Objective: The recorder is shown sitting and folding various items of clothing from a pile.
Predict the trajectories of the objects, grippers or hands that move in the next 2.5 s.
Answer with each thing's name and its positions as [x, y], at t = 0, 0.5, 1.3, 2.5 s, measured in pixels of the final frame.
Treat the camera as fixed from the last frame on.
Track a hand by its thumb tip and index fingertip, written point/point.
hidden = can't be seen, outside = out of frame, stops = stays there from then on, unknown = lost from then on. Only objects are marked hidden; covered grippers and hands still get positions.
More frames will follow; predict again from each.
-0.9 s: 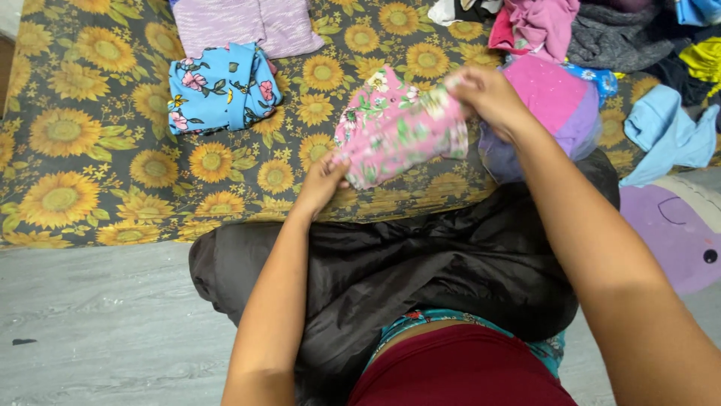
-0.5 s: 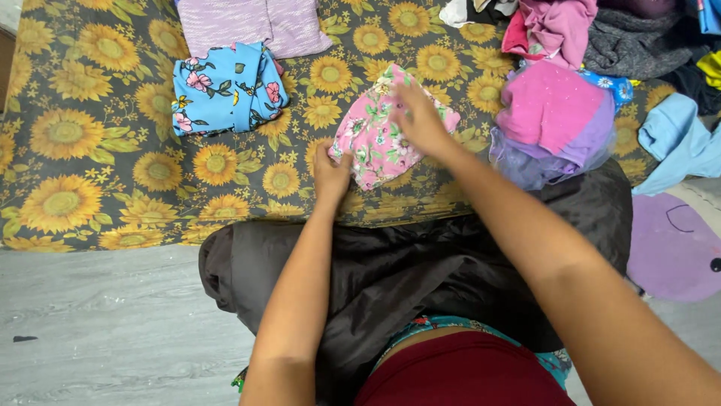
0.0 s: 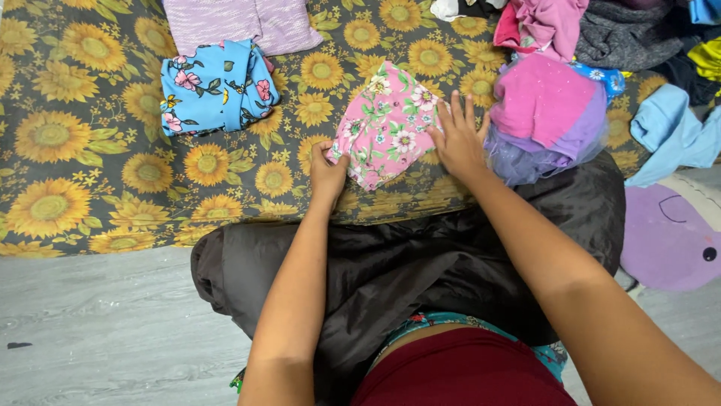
pink floral garment: [385, 125] [392, 120] [383, 145] [288, 115]
left hand: [347, 157]/[332, 145] [349, 157]/[337, 143] [347, 147]/[334, 136] [273, 125]/[272, 113]
right hand: [427, 129]/[437, 101] [351, 195]/[348, 149] [398, 121]/[397, 83] [372, 143]/[372, 123]

